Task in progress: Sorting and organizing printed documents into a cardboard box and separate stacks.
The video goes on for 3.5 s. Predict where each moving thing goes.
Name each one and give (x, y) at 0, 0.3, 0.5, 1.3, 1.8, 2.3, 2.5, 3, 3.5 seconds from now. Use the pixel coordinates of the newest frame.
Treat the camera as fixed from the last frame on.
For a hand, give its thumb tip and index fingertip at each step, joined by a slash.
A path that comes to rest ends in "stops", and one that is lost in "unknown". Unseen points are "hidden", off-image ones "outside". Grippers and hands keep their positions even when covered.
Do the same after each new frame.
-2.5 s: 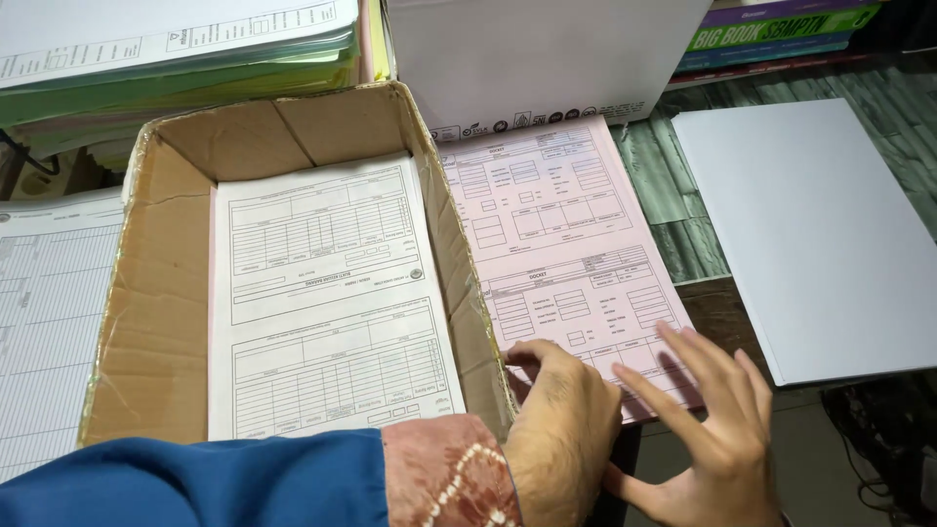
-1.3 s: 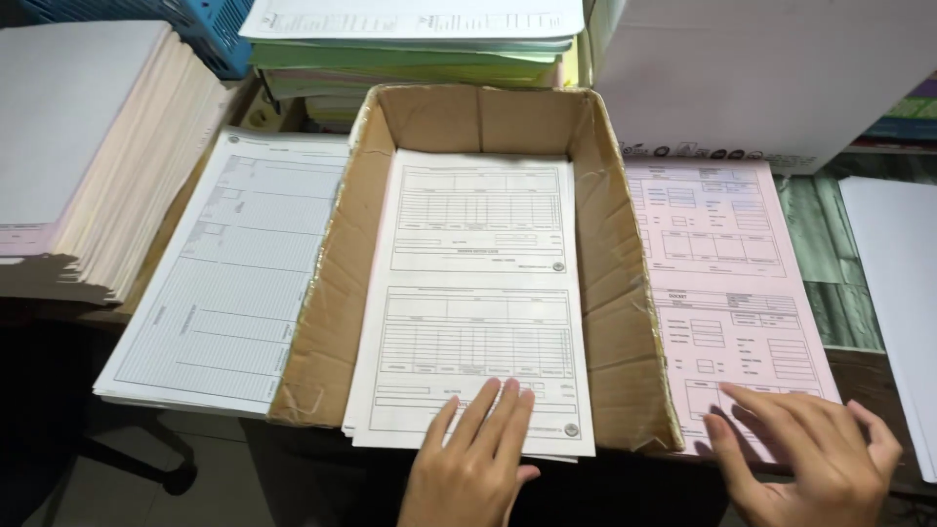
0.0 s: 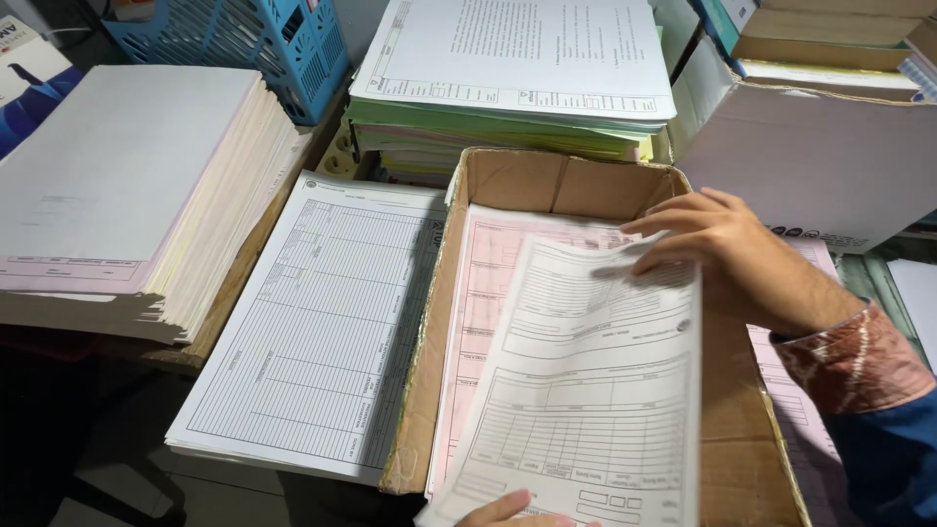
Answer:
white form with two lined tables: (586, 392) (655, 355) (669, 309) (293, 328) (308, 317) (335, 317) (337, 314) (340, 301) (340, 301)
right hand: (661, 297)/(630, 263) (829, 286)/(793, 262) (881, 319)/(847, 286) (383, 439)/(376, 397) (347, 465)/(332, 424) (370, 212)/(377, 191) (370, 205)/(382, 174) (365, 190)/(356, 144) (605, 443)/(581, 383)

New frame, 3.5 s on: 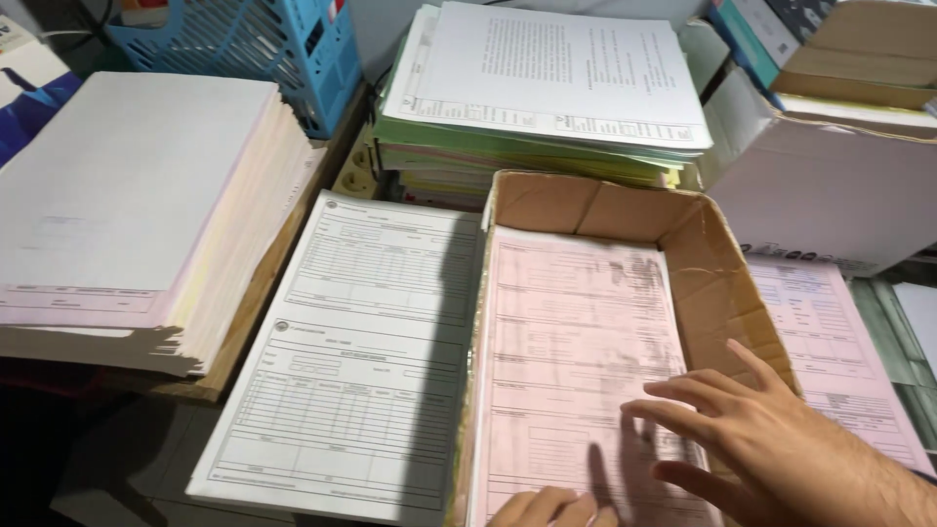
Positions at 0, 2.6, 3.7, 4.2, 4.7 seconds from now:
smudged pink form: (583, 378) (897, 452) (859, 377) (824, 388) (845, 401)
left hand: outside/(612, 515) (800, 268)/(834, 288) outside/(854, 500) outside/(819, 496) outside/(820, 509)

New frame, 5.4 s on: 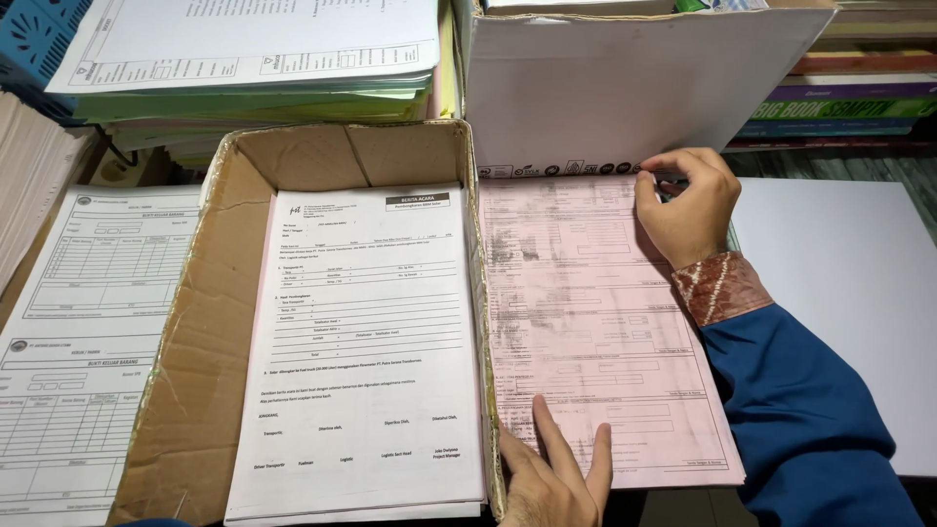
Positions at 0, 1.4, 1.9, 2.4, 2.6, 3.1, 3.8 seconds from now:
smudged pink form: (597, 319) (524, 333) stops
left hand: (568, 466)/(605, 427) (552, 499)/(596, 474) (400, 470)/(294, 356) (383, 461)/(302, 363) (385, 462)/(305, 363) (371, 447)/(319, 364) (332, 452)/(322, 383)
right hand: (647, 170)/(643, 167) (551, 271)/(546, 193) (568, 270)/(557, 193) (489, 281)/(481, 205) (395, 481)/(343, 374) (424, 512)/(360, 386) (432, 463)/(391, 421)

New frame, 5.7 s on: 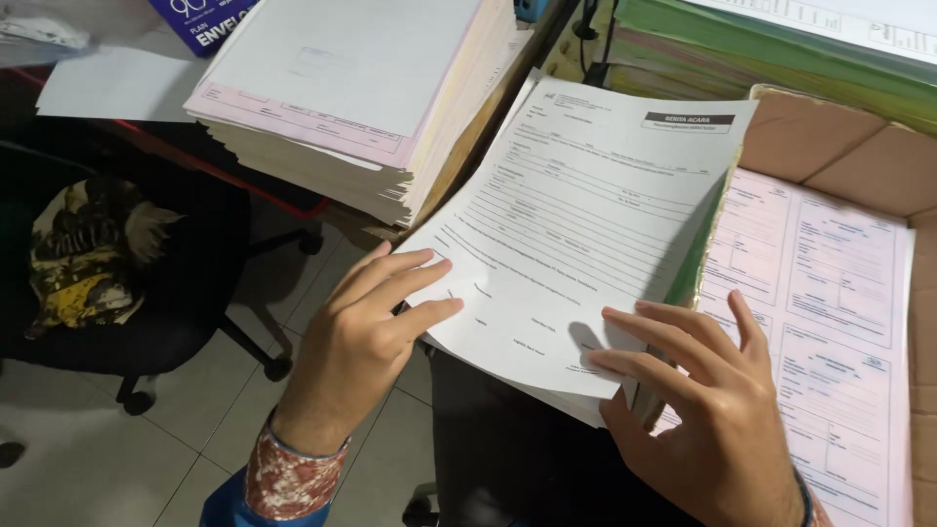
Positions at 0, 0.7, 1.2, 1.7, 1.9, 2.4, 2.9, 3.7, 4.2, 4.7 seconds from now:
white form with black title box: (574, 237) (562, 234) (558, 241) (562, 240) (559, 241) (554, 223) stops
pink four-panel form: (798, 329) (798, 329) (798, 329) (798, 329) (798, 329) (798, 329) (798, 329) (825, 323) outside outside
left hand: (403, 299)/(458, 302) (452, 360)/(467, 285) (386, 346)/(464, 279) (448, 360)/(458, 249) (443, 363)/(457, 255) (620, 420)/(614, 353) (878, 525)/(852, 440) (791, 454)/(824, 446) outside outside
right hand: (605, 395)/(593, 366) (670, 121)/(652, 117) (625, 80)/(624, 88) (623, 96)/(627, 106) (623, 95)/(629, 109) (705, 121)/(700, 75) outside outside/(934, 437) outside outside

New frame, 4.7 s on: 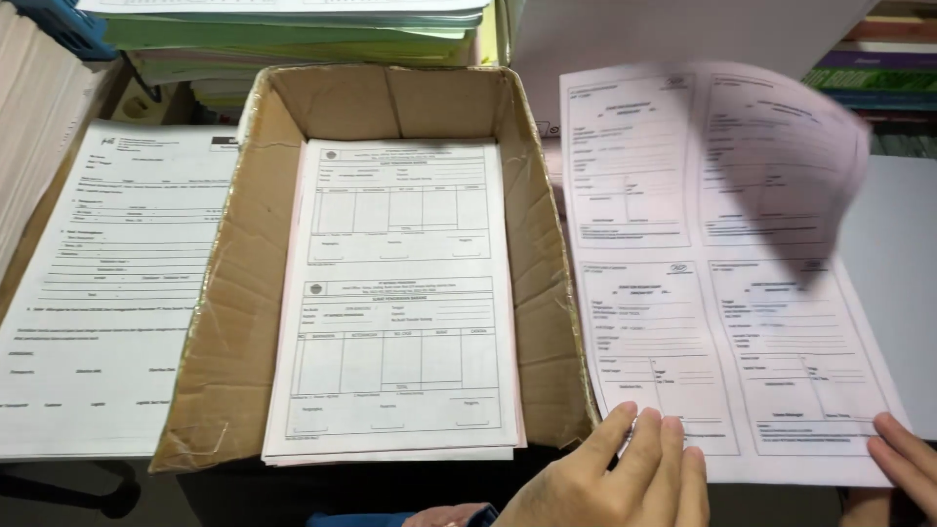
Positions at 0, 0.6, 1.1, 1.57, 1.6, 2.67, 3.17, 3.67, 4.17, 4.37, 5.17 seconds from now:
pink four-panel form: (706, 263) (628, 268) (633, 262) (626, 267) stops
white form with two wide-column tables: (398, 285) (398, 285) (398, 285) (398, 285) (398, 285) (398, 285) (398, 285) (398, 285) (387, 286) (385, 284) (365, 269)
left hand: (696, 480)/(688, 461) (618, 417)/(608, 371) (668, 431)/(670, 349) (690, 428)/(665, 345) (682, 426)/(665, 345) (653, 429)/(647, 401) unknown
right hand: (870, 459)/(857, 445) (740, 413)/(755, 388) (732, 422)/(747, 394) (704, 437)/(700, 379) (701, 432)/(689, 369) (582, 264)/(580, 179) (577, 251)/(581, 176) (580, 252)/(581, 178) (582, 253)/(577, 182) (596, 209)/(593, 140) (437, 426)/(439, 325)

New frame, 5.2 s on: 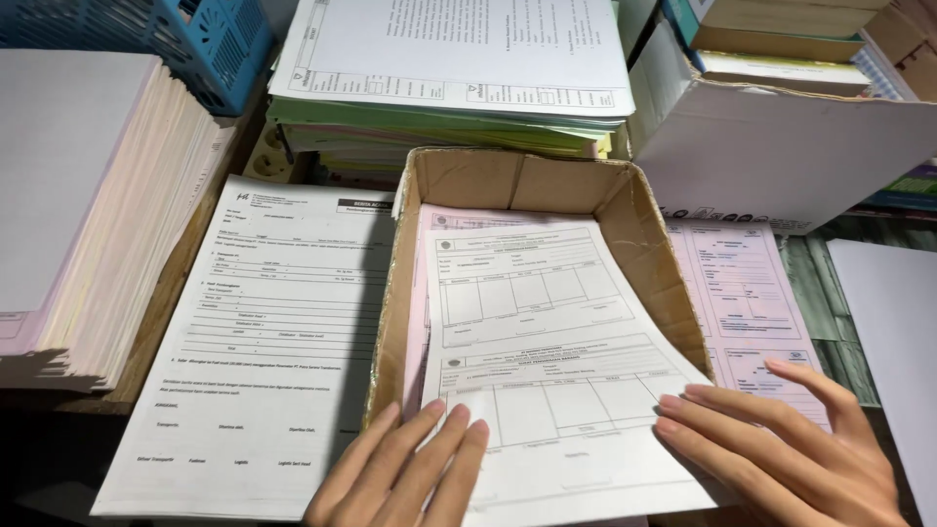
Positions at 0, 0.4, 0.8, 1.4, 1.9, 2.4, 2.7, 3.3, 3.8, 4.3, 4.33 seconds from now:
white form with two wide-column tables: (545, 351) (448, 367) (262, 353) (235, 347) (246, 346) (295, 332) (284, 335) (270, 337) stops
pink form with dense grid: (422, 315) (422, 315) (422, 315) (422, 315) (422, 315) (422, 315) (422, 315) (422, 315) (422, 315) (508, 370) (509, 370)
left hand: (469, 440)/(482, 433) outside/(367, 492) outside/(112, 526) outside/(150, 415) (225, 382)/(194, 284) (236, 185)/(247, 192) (256, 180)/(245, 178) outside/(171, 359) outside outside/(515, 464) outside/(512, 470)
right hand: (655, 517)/(648, 419) (562, 515)/(540, 504) (403, 513)/(378, 512) (259, 525)/(256, 491) outside/(316, 498) (338, 471)/(348, 490) (339, 472)/(347, 491) outside/(332, 496) (478, 506)/(483, 428) outside/(619, 482) outside/(619, 484)

